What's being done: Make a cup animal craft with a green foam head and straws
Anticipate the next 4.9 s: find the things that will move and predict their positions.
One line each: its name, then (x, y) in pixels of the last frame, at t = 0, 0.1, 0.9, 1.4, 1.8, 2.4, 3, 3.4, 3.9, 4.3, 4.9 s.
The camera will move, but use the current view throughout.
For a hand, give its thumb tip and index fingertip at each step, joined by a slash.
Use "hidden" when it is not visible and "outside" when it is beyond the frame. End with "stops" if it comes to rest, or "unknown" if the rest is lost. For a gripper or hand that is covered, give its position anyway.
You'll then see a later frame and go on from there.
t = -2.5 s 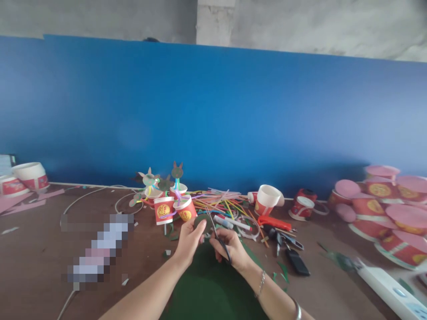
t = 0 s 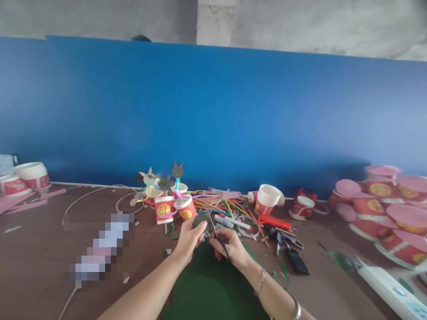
black-handled scissors: (216, 235) (217, 235) (229, 226) (223, 227) (231, 229) (218, 233) (214, 235) (214, 235) (217, 234) (225, 226) (216, 235)
green foam head piece: (202, 220) (203, 220) (204, 226) (210, 232) hidden hidden hidden hidden hidden hidden hidden
small green foam offcut: hidden hidden hidden hidden (218, 243) (200, 209) (206, 214) (206, 214) (208, 217) (213, 224) (206, 218)
left hand: (208, 221)/(204, 230) (208, 221)/(204, 230) (209, 225)/(206, 226) (210, 242)/(211, 248) (225, 256)/(224, 234) (198, 214)/(196, 217) (204, 218)/(202, 226) (203, 217)/(200, 226) (208, 221)/(204, 229) (216, 228)/(212, 233) (206, 220)/(201, 227)
right hand: (208, 240)/(211, 243) (207, 241)/(212, 243) (225, 225)/(226, 219) (225, 236)/(221, 224) (223, 221)/(227, 220) (209, 236)/(210, 234) (206, 241)/(207, 242) (204, 244)/(211, 246) (207, 239)/(211, 243) (215, 230)/(218, 231) (207, 240)/(210, 242)

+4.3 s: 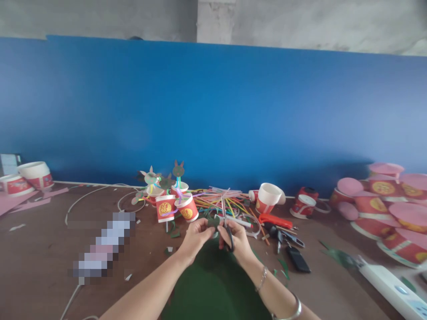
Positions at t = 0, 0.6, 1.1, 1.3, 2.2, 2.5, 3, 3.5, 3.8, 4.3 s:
black-handled scissors: (225, 224) (217, 233) stops
small green foam offcut: (213, 222) (207, 216) stops
left hand: (217, 227)/(213, 231) (207, 218)/(202, 226) (207, 218)/(202, 226) (208, 220)/(202, 227) (212, 221)/(208, 228) (213, 222)/(210, 229) (212, 222)/(209, 228) stops
right hand: (216, 228)/(219, 229) (208, 238)/(210, 240) stops

